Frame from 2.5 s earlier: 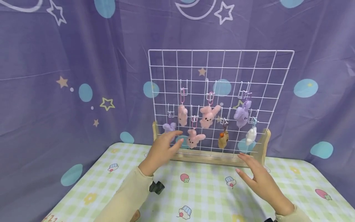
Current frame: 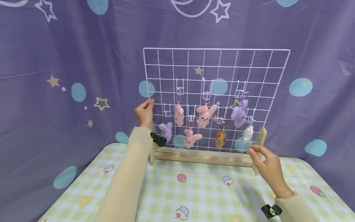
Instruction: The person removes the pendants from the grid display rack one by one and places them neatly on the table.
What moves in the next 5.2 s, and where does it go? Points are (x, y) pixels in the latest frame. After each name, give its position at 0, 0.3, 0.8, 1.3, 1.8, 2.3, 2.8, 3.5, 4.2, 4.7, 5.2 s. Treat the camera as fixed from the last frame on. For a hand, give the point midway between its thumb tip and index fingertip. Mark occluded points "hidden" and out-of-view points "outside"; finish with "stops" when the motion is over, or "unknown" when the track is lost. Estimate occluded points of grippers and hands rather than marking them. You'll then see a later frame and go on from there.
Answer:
white plush dog pendant: (248, 134) (248, 134) (248, 134) (248, 135) (247, 134) (249, 137) (243, 148) (216, 176) (194, 199) (184, 210) (180, 215)
right hand: (246, 149) (250, 136) (247, 124) (247, 122) (247, 121) (250, 123) (243, 136) (212, 165) (189, 188) (179, 197) (174, 201)

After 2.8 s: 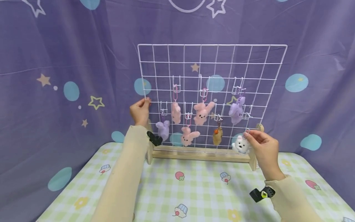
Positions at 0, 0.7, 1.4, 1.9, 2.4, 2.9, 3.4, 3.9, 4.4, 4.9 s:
white plush dog pendant: (241, 145) (214, 174) (192, 197) (183, 209) (179, 214) (179, 208) (179, 205) stops
right hand: (241, 133) (210, 163) (187, 186) (177, 196) (173, 200) (173, 191) (175, 187) (176, 187) (178, 183) (191, 171)

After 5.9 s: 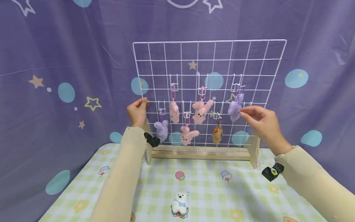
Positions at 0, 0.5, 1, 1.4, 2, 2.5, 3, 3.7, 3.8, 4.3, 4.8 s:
purple plush bunny pendant: (235, 109) (236, 109) (235, 109) (235, 109) (237, 110) (230, 129) (222, 145) (222, 169) (222, 174) (221, 200) (220, 212)
right hand: (237, 113) (236, 94) (234, 93) (233, 93) (236, 90) (227, 107) (220, 127) (222, 150) (222, 154) (221, 181) (221, 198)

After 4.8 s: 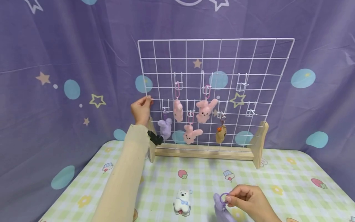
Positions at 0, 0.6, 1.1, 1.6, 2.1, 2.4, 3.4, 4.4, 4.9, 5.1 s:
purple plush bunny pendant: (222, 211) (224, 213) (215, 211) (212, 207) (207, 204) stops
right hand: (223, 198) (226, 202) (214, 197) (210, 187) (207, 183) (206, 180) (215, 154) (218, 120) stops

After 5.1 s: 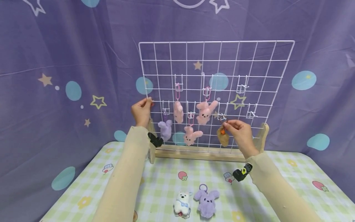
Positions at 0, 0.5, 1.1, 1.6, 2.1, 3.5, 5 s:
brown plush capybara pendant: (223, 136) (226, 140) (231, 163) (238, 186) (243, 205) (228, 205) (227, 197)
right hand: (220, 124) (223, 127) (229, 151) (236, 174) (241, 191) (228, 189) (224, 179)

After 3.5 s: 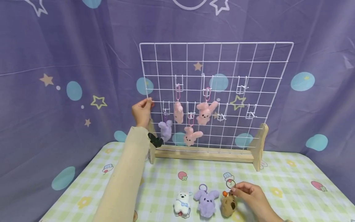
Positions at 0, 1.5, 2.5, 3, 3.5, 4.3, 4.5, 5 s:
brown plush capybara pendant: (228, 205) (226, 197) stops
right hand: (228, 189) (224, 180) (222, 131) (211, 107) (208, 94) (205, 96) (204, 98) (206, 95)

